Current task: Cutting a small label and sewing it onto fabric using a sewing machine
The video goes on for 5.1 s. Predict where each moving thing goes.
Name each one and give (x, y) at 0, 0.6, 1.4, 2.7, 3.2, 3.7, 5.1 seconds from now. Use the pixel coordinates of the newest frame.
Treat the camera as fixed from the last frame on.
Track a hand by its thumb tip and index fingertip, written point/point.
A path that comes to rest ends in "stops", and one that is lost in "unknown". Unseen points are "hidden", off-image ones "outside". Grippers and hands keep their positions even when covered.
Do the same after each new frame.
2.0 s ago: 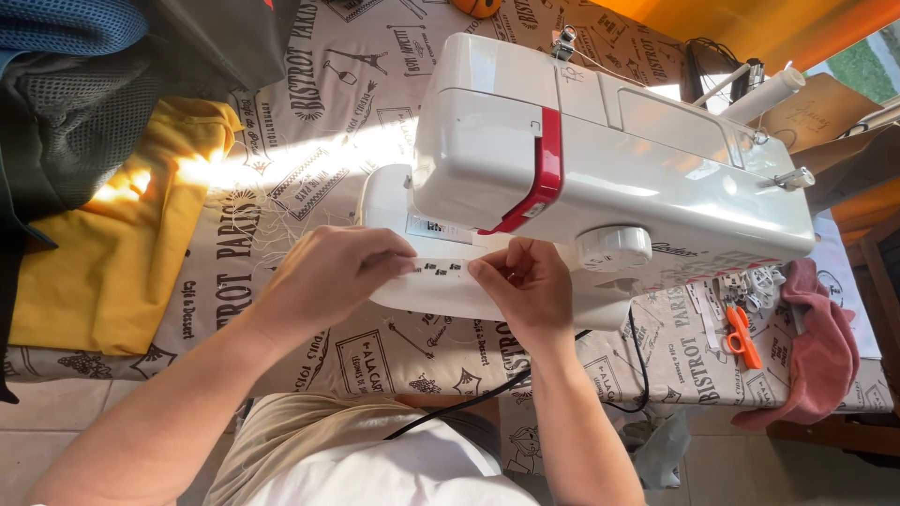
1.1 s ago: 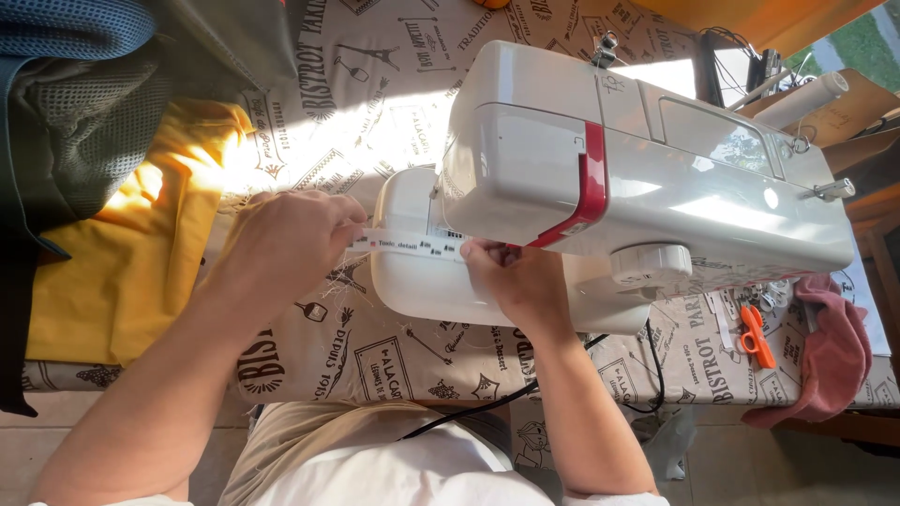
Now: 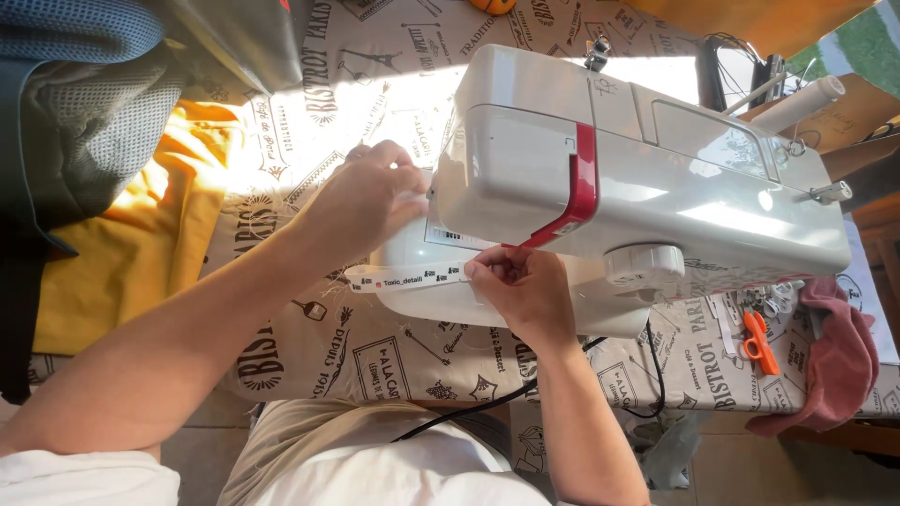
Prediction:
white printed label strip: (408, 278) (405, 280) (404, 248) (400, 229) (381, 222) stops
left hand: (423, 203)/(417, 193) (427, 160)/(430, 162) (414, 284)/(436, 269) (446, 281)/(449, 245) stops
right hand: (476, 272)/(475, 275) (473, 271)/(471, 272) (474, 254)/(472, 263) (467, 251)/(467, 240) (479, 245)/(496, 276) (485, 211)/(495, 236) (808, 248)/(816, 206)

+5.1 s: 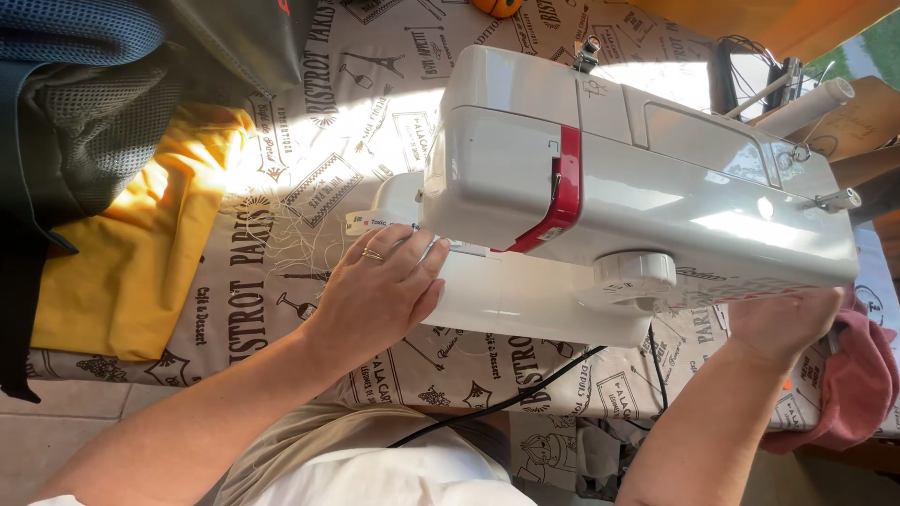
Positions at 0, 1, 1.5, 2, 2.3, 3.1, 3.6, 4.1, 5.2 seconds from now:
left hand: (439, 281)/(444, 246) (440, 285)/(444, 247) (454, 280)/(446, 249) (452, 277)/(444, 250) (453, 278)/(445, 253) (451, 276)/(444, 254) (450, 276)/(437, 256) (456, 275)/(424, 261) (454, 279)/(432, 247)
right hand: (820, 259)/(829, 215) (756, 306)/(772, 307) (606, 311)/(642, 309) (614, 322)/(614, 314) (617, 322)/(615, 313) (463, 279)/(460, 253) (479, 281)/(467, 255) (625, 317)/(638, 306) (531, 250)/(520, 275)

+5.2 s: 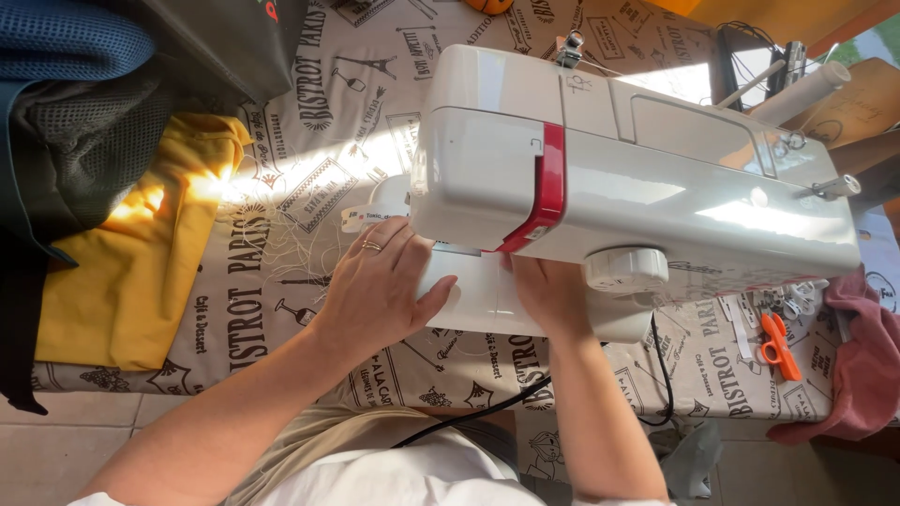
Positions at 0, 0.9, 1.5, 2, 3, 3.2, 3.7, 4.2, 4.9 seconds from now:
white printed label strip: (377, 216) hidden hidden (362, 264) (350, 294) (389, 310) (391, 341) (396, 342) (399, 347)
orange thread snips: (778, 346) (778, 346) (778, 337) (484, 380) (403, 339) (432, 319) (450, 332) (442, 379) (444, 375)
left hand: (448, 276)/(425, 246) (399, 227)/(399, 212) (373, 229)/(370, 239) (365, 248)/(365, 253) (360, 282)/(353, 289) (378, 312)/(372, 314) (392, 337)/(400, 299) (390, 314)/(403, 317) (393, 355)/(395, 346)
right hand: (525, 246)/(515, 271) (576, 412)/(568, 380) (778, 343)/(791, 330) (501, 361)/(476, 335) (401, 299)/(374, 309) (385, 330)/(407, 291) (407, 330)/(433, 304) (414, 352)/(421, 349) (421, 393)/(427, 348)

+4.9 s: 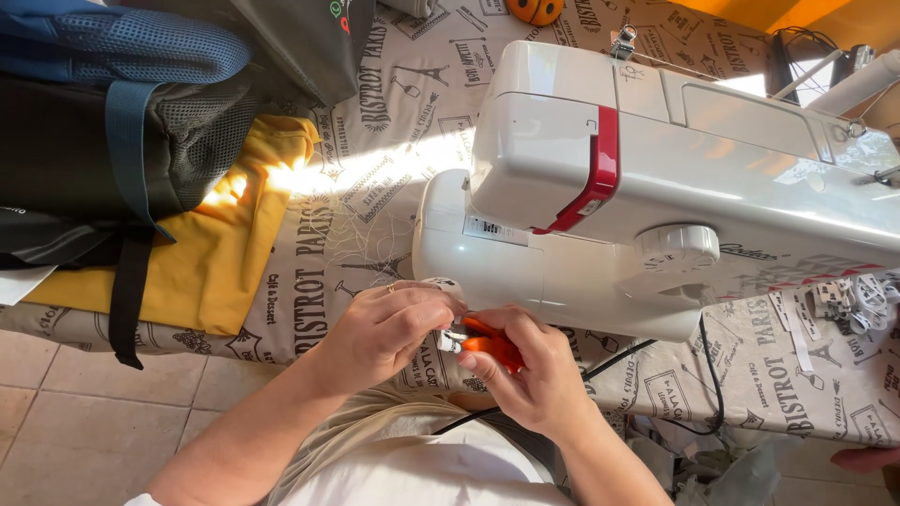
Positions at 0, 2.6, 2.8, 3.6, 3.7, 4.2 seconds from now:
orange thread snips: (489, 344) (875, 394) stops
white printed label strip: hidden hidden outside (844, 410) (808, 409) (712, 387)
right hand: (468, 360)/(473, 323) (836, 348)/(828, 329) outside outside (891, 389)/outside (833, 371)/(857, 320)

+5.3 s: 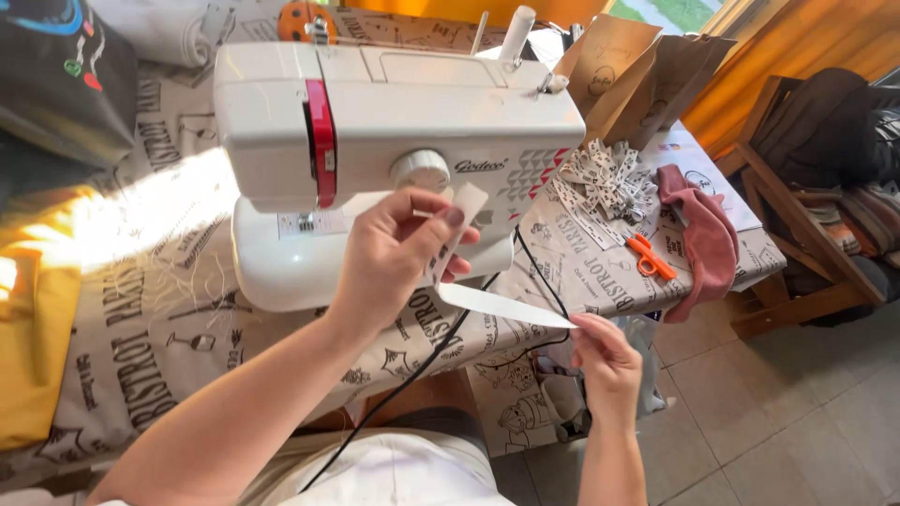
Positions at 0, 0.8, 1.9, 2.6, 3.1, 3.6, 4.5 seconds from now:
white printed label strip: (461, 292) (518, 259) (498, 258) (489, 264) (498, 251) (498, 271) (499, 272)
left hand: (458, 224)/(461, 226) (500, 265)/(495, 272) (479, 242)/(482, 253) (478, 247)/(496, 275) (490, 268)/(489, 274) (498, 287)/(489, 279) (483, 286)/(492, 279)
right hand: (575, 338)/(572, 322) (538, 264)/(567, 252) (516, 257)/(556, 246) (519, 251)/(562, 246) (510, 262)/(527, 250) (510, 276)/(518, 273) (523, 274)/(553, 255)

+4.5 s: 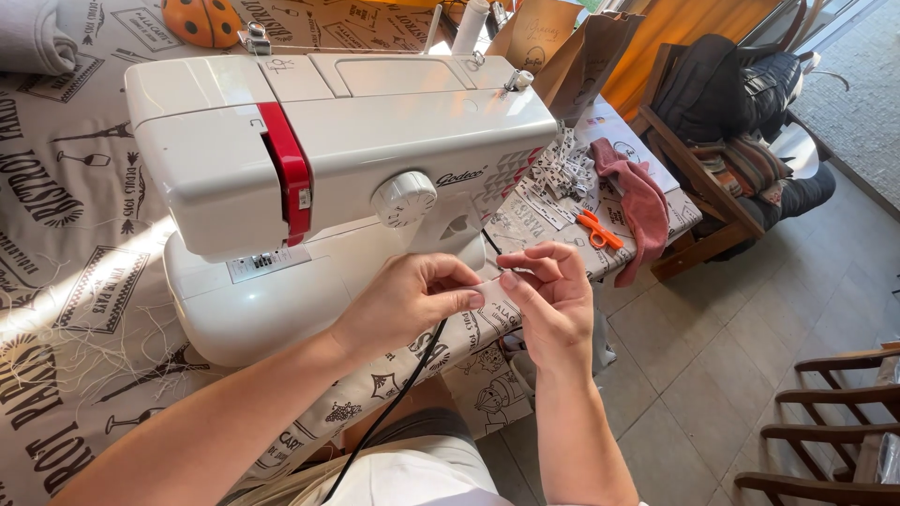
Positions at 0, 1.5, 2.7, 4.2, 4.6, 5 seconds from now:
white printed label strip: (488, 282) (479, 281) (501, 298) hidden hidden (595, 347)
left hand: (478, 302)/(484, 292) (470, 285)/(485, 273) (480, 311)/(498, 280) unknown
right hand: (510, 280)/(536, 257) (480, 286)/(509, 284) (506, 310)/(531, 279) (521, 177)/(516, 165) (644, 247)/(638, 249) (800, 429)/(804, 453)

